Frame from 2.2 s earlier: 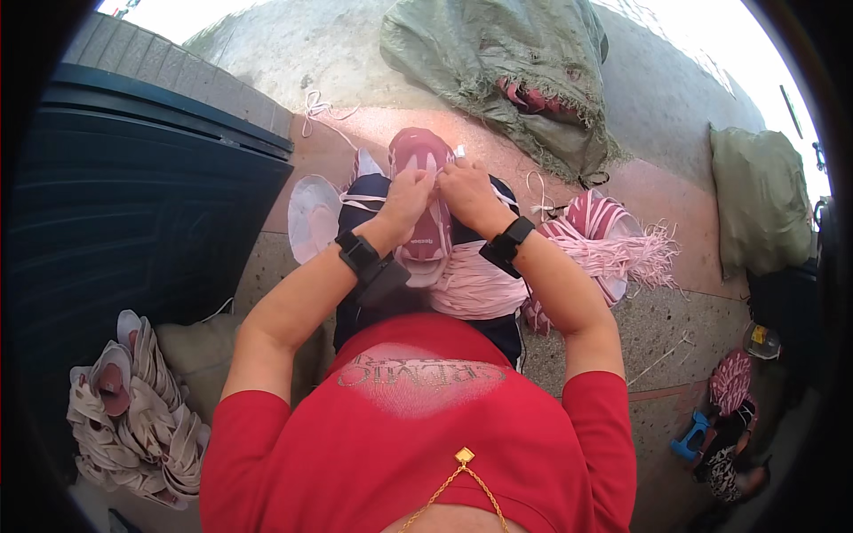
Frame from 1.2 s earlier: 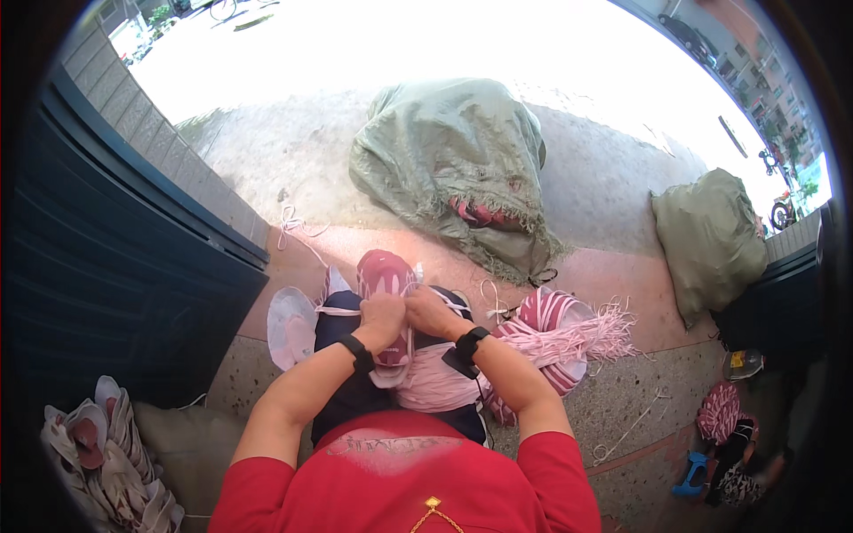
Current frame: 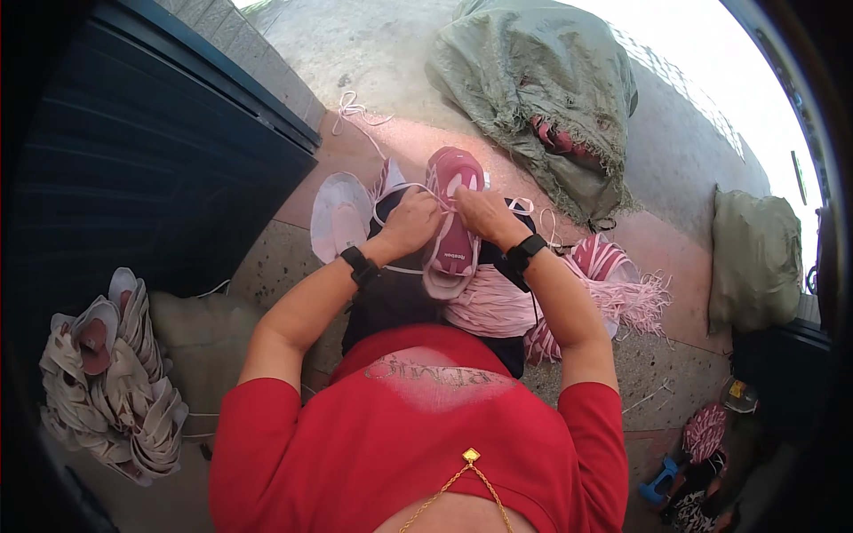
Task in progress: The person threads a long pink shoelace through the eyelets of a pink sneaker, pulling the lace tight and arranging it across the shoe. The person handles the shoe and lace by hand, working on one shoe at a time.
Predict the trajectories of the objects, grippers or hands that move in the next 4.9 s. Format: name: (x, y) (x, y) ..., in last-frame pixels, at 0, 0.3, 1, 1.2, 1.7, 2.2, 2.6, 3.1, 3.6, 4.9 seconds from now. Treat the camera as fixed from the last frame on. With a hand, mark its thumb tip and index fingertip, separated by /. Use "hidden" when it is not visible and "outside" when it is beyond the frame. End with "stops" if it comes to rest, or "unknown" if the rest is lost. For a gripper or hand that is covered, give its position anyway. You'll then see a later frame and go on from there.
pink sneaker: (453, 221) (452, 222) (452, 221) (453, 221) (453, 222) (453, 224) (452, 227) (454, 224) (461, 205) (453, 224)
long pink shoelace: (445, 207) (441, 202) (454, 191) (454, 190) (458, 191) (457, 204) (453, 201) (471, 209) (479, 215) (495, 201)
left hand: (440, 211)/(435, 212) (434, 197)/(428, 197) (444, 197)/(446, 196) (438, 196)/(445, 194) (443, 197)/(446, 196) (453, 216)/(448, 205) (440, 213)/(442, 209) (450, 227)/(456, 215) (520, 256)/(519, 254) (449, 197)/(446, 189)
right hand: (458, 206)/(465, 199) (447, 203)/(457, 200) (457, 194)/(465, 197) (459, 193)/(465, 197) (456, 192)/(465, 197) (458, 213)/(462, 230) (447, 209)/(457, 216) (458, 242)/(462, 244) (512, 221)/(501, 228) (702, 138)/(664, 111)

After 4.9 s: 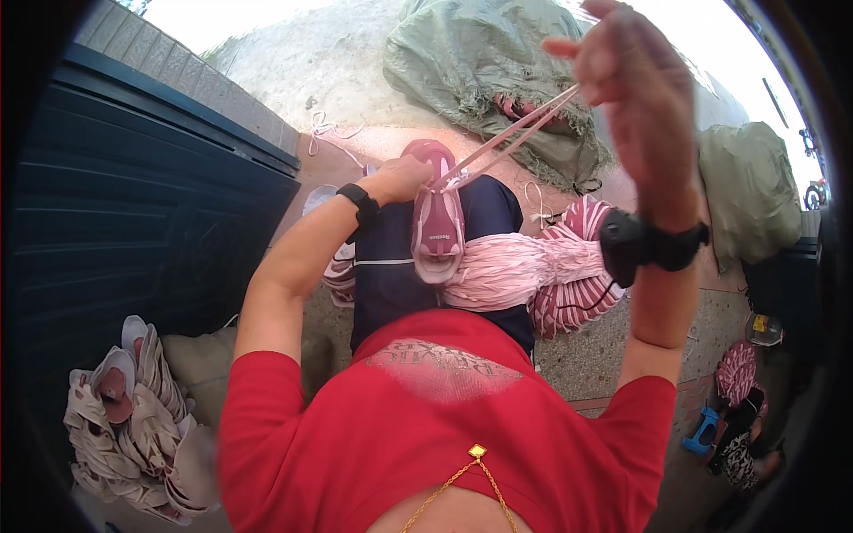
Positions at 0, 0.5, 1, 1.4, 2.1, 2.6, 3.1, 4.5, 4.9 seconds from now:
long pink shoelace: (460, 171) (466, 174) (465, 174) (466, 173) (464, 181) (394, 203) (436, 193) (437, 194) (447, 191)
left hand: (425, 184)/(422, 178) (418, 177)/(420, 183) (432, 177)/(426, 183) (426, 170)/(423, 174) (451, 179)/(455, 173) (113, 190)/(115, 196) (396, 188)/(400, 194) (424, 212)/(417, 202) (437, 196)/(431, 191)

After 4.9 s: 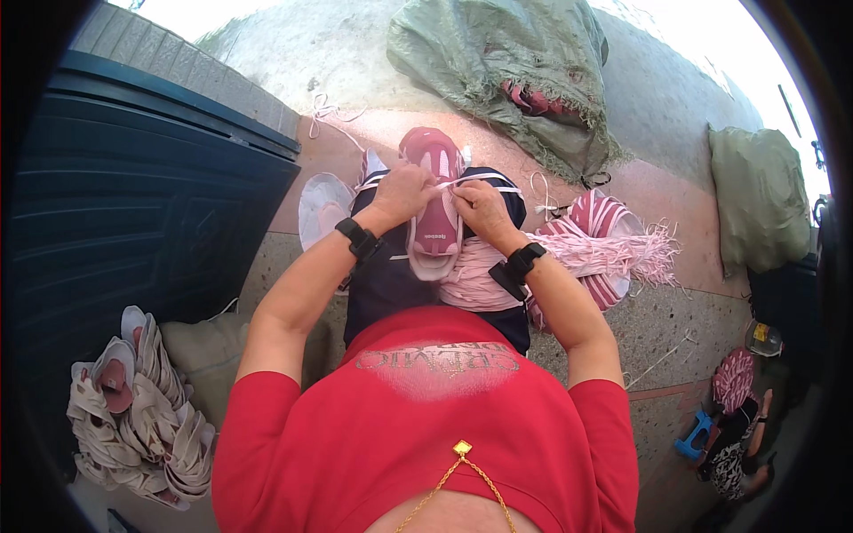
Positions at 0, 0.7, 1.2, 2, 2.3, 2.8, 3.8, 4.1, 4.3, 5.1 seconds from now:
long pink shoelace: (443, 185) (460, 180) (450, 192) (428, 180) (447, 187) (435, 189) stops
left hand: (432, 190)/(427, 184) (455, 173)/(447, 169) (412, 179)/(414, 169) (398, 175)/(394, 174) (412, 175)/(408, 175) (227, 92)/(230, 105) (411, 199)/(415, 204) (404, 202)/(399, 207) (406, 202)/(403, 206) (409, 210)/(403, 205)
right hand: (456, 199)/(454, 192) (519, 141)/(515, 142) (749, 147)/(739, 145) (431, 211)/(437, 216) unknown

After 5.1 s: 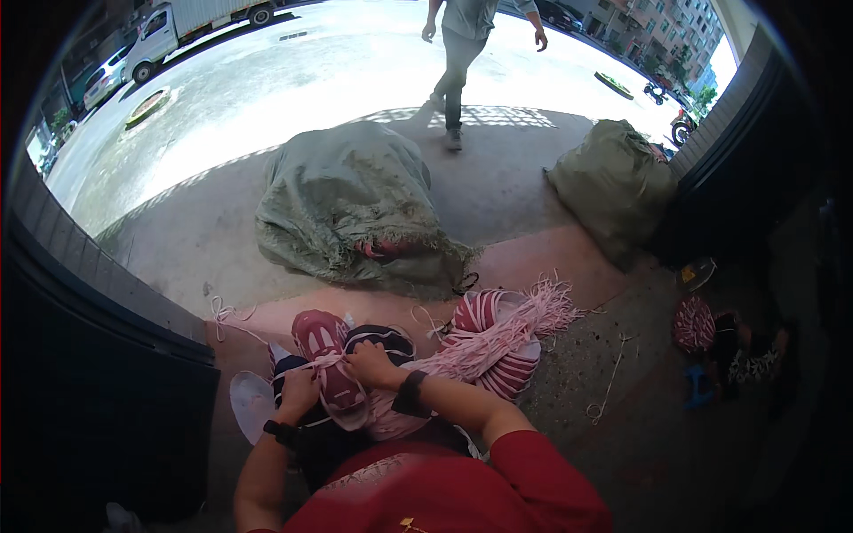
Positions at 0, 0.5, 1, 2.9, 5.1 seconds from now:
left hand: (320, 381)/(314, 380) (336, 365)/(329, 360) (335, 364)/(330, 360) (310, 359)/(312, 350) (165, 310)/(175, 320)
right hand: (345, 369)/(351, 363) (341, 365)/(349, 366) (345, 366)/(347, 365) (347, 394)/(350, 394) (648, 160)/(651, 160)

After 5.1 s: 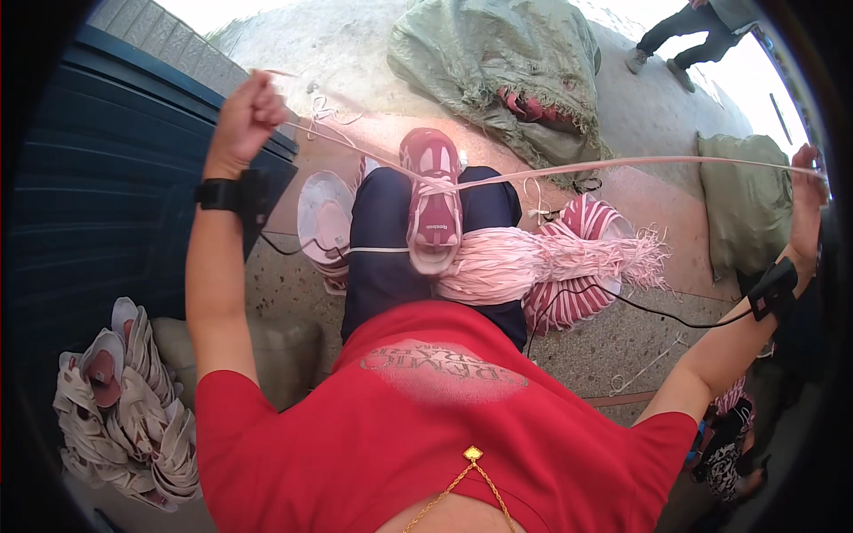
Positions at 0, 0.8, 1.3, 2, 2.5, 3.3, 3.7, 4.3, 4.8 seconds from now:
pink sneaker: (433, 201) (432, 200) (430, 199) (432, 199) (431, 200) (459, 203) (438, 201) (437, 191) (426, 192)
long pink shoelace: (436, 185) (434, 188) (432, 187) (434, 187) (436, 189) (469, 171) (513, 203) (440, 193) (428, 188)
left hand: (252, 77)/(260, 89) (408, 193)/(411, 203) (405, 195)/(399, 200) (419, 216)/(406, 205) (428, 201)/(423, 195) (449, 172)/(444, 166) (432, 188)/(426, 180) (425, 192)/(428, 183) (395, 180)/(403, 171)
right hand: (811, 209)/(813, 212) (465, 200)/(464, 200) (457, 198)/(463, 196) (452, 214)/(463, 208) (458, 206)/(459, 200) (455, 183)/(459, 176) unknown

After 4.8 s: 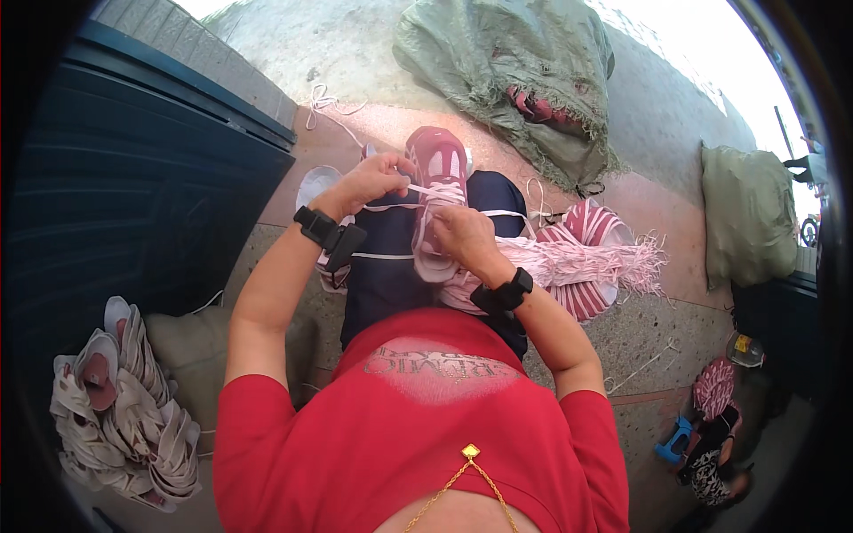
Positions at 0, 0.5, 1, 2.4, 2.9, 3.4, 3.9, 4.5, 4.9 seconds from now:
long pink shoelace: (439, 195) (440, 193) (465, 211) (468, 207) (462, 207) (458, 203) (443, 199) (436, 195) (440, 192)
left hand: (405, 184)/(413, 175) (408, 180)/(414, 171) (456, 190)/(454, 189) (424, 173)/(422, 175) (441, 199)/(439, 198) (444, 170)/(436, 189) (224, 102)/(237, 103) (417, 199)/(424, 197) (425, 204)/(425, 201)

